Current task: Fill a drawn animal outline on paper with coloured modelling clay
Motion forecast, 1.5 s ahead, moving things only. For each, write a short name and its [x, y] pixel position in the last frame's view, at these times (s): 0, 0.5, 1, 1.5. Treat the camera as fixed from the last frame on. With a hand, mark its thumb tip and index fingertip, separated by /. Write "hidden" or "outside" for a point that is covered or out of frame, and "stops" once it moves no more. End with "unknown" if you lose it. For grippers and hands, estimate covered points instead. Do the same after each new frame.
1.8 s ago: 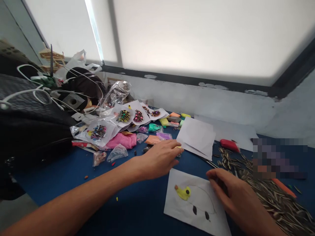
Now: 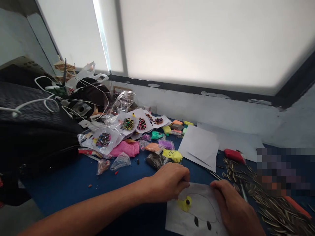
paper with hedgehog outline: [195, 210] [194, 203] [192, 199] [192, 199]
bag of yellow clay: [172, 155] [172, 155] [180, 150] [185, 154]
left hand: [187, 186]/[184, 187] [177, 169]/[184, 169] [176, 154]/[183, 150] [186, 150]/[191, 147]
right hand: [214, 189]/[209, 189] [216, 191]/[207, 185] [220, 193]/[207, 183] [215, 188]/[210, 180]

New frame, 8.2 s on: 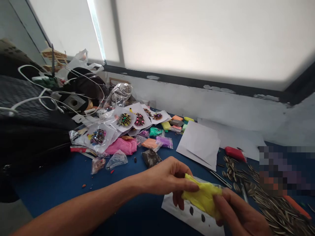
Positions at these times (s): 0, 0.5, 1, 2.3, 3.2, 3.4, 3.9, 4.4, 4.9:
paper with hedgehog outline: [193, 211] [193, 211] [193, 211] [195, 218] [189, 226] stops
bag of yellow clay: [203, 195] [195, 198] [157, 140] [153, 143] [153, 143] [153, 143] [153, 143] [160, 143] [157, 148]
left hand: [208, 191]/[194, 194] [194, 168]/[192, 173] [160, 134]/[163, 133] [180, 181]/[190, 175] [156, 156]/[158, 156] [157, 157]/[158, 157] [158, 149]/[163, 140] [157, 149]/[163, 134] [168, 144]/[170, 143]

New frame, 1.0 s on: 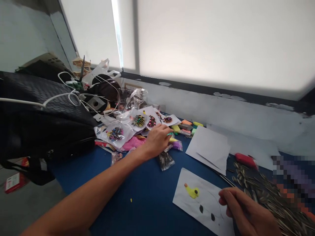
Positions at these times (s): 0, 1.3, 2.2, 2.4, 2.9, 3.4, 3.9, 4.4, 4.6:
paper with hedgehog outline: [203, 201] [207, 211] [203, 211] stops
bag of yellow clay: [172, 139] [169, 141] [169, 141] [169, 141] [169, 141] [175, 142] [173, 144] [171, 148] [171, 148]
bag of purple clay: [177, 145] [177, 145] [177, 145] [177, 145] [177, 145] [177, 145] [181, 142] [176, 126] [177, 131]
left hand: [172, 136]/[175, 135] [190, 180]/[199, 176] [167, 155]/[169, 156] [168, 156]/[168, 157] [169, 150]/[173, 141] [168, 149]/[174, 136] [178, 146]/[180, 145] [175, 126]/[180, 125] [177, 130]/[182, 129]
right hand: [222, 194]/[220, 200] [225, 188]/[216, 189] [227, 193]/[213, 188] stops

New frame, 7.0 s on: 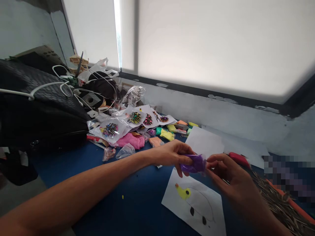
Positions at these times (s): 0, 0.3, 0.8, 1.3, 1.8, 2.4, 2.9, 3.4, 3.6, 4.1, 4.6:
paper with hedgehog outline: [194, 204] [194, 204] [194, 204] [194, 204] [194, 204] [194, 202] [203, 199] stops
bag of purple clay: [193, 164] [193, 164] [195, 162] [195, 163] [195, 165] [189, 157] [193, 163] [194, 163] [195, 159] [194, 160] [196, 164]
left hand: [198, 165]/[198, 164] [199, 163]/[195, 165] [197, 164]/[197, 160] [195, 169]/[195, 171] [204, 161]/[201, 172] [197, 151]/[188, 157] [193, 161]/[194, 163] [196, 156]/[197, 160] [199, 168]/[199, 159] [196, 166]/[195, 165] [202, 158]/[198, 166]
right hand: [203, 169]/[204, 163] [202, 169]/[200, 162] [206, 165]/[207, 165] [202, 169]/[200, 167] [201, 170]/[204, 166] [199, 182]/[201, 188] [205, 174]/[203, 178] [204, 165]/[200, 157] [204, 166]/[202, 156] [197, 171]/[196, 166] [199, 169]/[198, 166]

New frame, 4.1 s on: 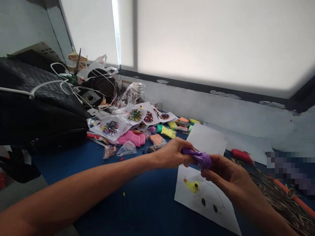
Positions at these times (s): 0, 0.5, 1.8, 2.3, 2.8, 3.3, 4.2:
bag of purple clay: [196, 157] [198, 161] [206, 176] [202, 170] [198, 177] [193, 163] [193, 175]
lump of purple clay: hidden hidden hidden [219, 176] [219, 182] [225, 172] [224, 184]
left hand: [198, 163]/[197, 162] [204, 155]/[201, 163] [212, 180]/[209, 178] [201, 172]/[210, 166] [217, 177]/[214, 192] [211, 160]/[207, 172] [213, 177]/[206, 177]
right hand: [200, 168]/[198, 163] [202, 166]/[200, 163] [206, 183]/[203, 179] [214, 178]/[210, 175] [212, 187]/[211, 175] [225, 175]/[222, 172] [218, 180]/[214, 183]

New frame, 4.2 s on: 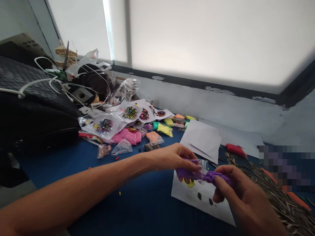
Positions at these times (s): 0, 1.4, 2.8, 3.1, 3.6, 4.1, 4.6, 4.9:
bag of purple clay: [190, 170] [193, 180] [197, 170] [194, 166] [186, 181] [186, 181] [187, 186] [184, 180]
lump of purple clay: [220, 178] [223, 187] [216, 178] [212, 177] [208, 183] [213, 183] [221, 193] [227, 172]
left hand: [208, 172]/[202, 172] [206, 185]/[206, 183] [208, 193]/[208, 174] [207, 183]/[204, 178] [214, 180]/[201, 187] [213, 184]/[207, 184] [218, 187]/[208, 187] [214, 182]/[206, 181]
right hand: [214, 174]/[210, 177] [204, 181]/[205, 182] [205, 180]/[205, 177] [208, 176]/[203, 178] [206, 181]/[197, 174] [204, 186]/[204, 175] [208, 188]/[205, 191] [220, 172]/[216, 168]

